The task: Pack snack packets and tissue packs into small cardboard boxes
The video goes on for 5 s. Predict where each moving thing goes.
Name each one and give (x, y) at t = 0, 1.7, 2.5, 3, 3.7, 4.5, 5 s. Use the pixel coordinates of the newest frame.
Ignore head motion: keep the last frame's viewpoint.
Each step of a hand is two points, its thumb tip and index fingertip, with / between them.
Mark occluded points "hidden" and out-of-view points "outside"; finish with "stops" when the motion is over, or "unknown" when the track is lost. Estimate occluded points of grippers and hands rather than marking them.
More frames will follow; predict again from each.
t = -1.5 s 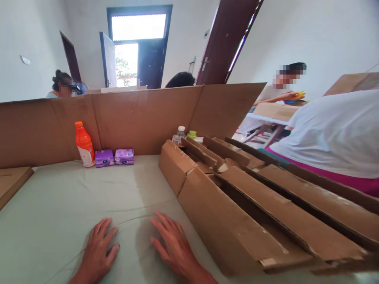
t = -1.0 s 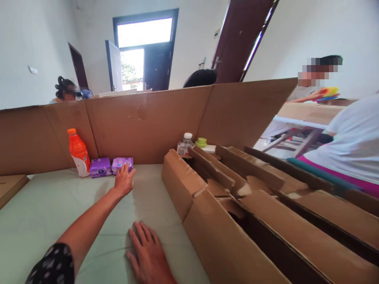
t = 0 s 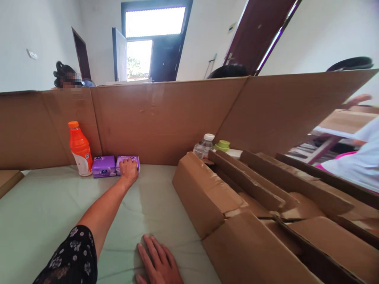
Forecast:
red snack packet with white label: hidden outside hidden hidden (130, 233) (93, 181) (93, 181)
cardboard box with torn flaps: (255, 256) outside outside outside outside stops
left hand: (137, 170)/(134, 163) outside outside outside (112, 253)/(116, 243) (113, 241)/(117, 233) (111, 241)/(114, 233)

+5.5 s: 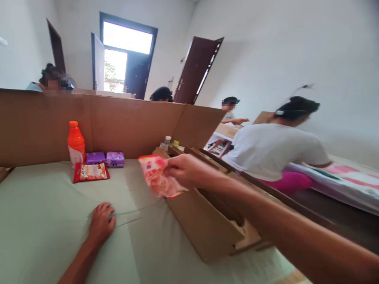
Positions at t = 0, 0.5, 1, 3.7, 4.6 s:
small pink snack packet: (160, 177) (117, 172) (120, 169) stops
small open cardboard box: (170, 165) (170, 165) (170, 165) (170, 165) (162, 176)
right hand: (168, 171)/(169, 179) (126, 175)/(126, 178) (224, 227)/(219, 208) (146, 265)/(135, 251) (177, 172)/(172, 171)

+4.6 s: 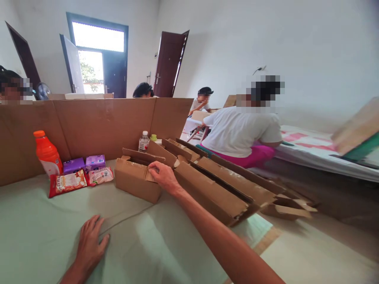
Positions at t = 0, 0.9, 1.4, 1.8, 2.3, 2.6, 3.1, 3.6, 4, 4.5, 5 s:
red and yellow snack packet: hidden (138, 159) (112, 173) (89, 170) (83, 158) stops
small open cardboard box: (141, 176) (148, 177) (144, 179) (144, 179) (144, 179) (146, 175) (148, 164) (150, 167) stops
left hand: (105, 232)/(106, 219) (155, 200)/(138, 179) (104, 218)/(105, 205) (91, 222)/(94, 214) (89, 218)/(93, 212) (89, 213)/(92, 210) (90, 212)/(91, 209) (107, 205)/(107, 195) (203, 196)/(219, 195) (212, 202)/(213, 202) (164, 207)/(164, 193)
right hand: (152, 170)/(148, 170) (139, 165)/(143, 162) (115, 163)/(114, 168) (88, 162)/(87, 165) (97, 183)/(94, 178) (148, 173)/(148, 167) (141, 159)/(144, 156) (230, 195)/(227, 185) (232, 190)/(219, 195) unknown

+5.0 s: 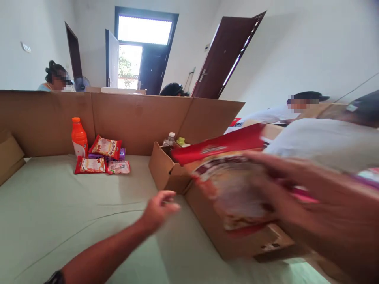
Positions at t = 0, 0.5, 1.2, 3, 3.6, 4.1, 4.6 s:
red and yellow snack packet: (234, 183) (116, 224) (98, 172) stops
large rice cracker packet: hidden hidden hidden (190, 126) (101, 155) (98, 148) (98, 148)
long cardboard box: (237, 229) (237, 229) (237, 229) (237, 229) (237, 229) (237, 229) (241, 212)
left hand: (174, 204)/(177, 193) (100, 214)/(102, 208) (89, 196)/(90, 191) (117, 191)/(117, 191) (114, 195)/(116, 190) (113, 186)/(114, 183) (130, 191)/(131, 188)
right hand: (231, 181)/(216, 161) (128, 220)/(123, 214) (151, 173)/(146, 172) (195, 122)/(199, 126) (106, 143)/(103, 142) (230, 181)/(227, 177) (275, 228)/(263, 222)

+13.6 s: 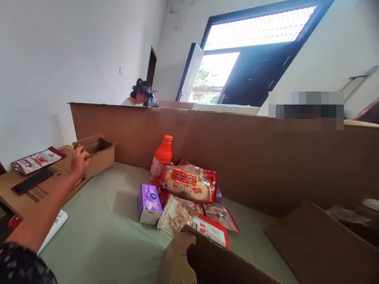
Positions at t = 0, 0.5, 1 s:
open brown cardboard box: (95, 155) (102, 175) (116, 213)

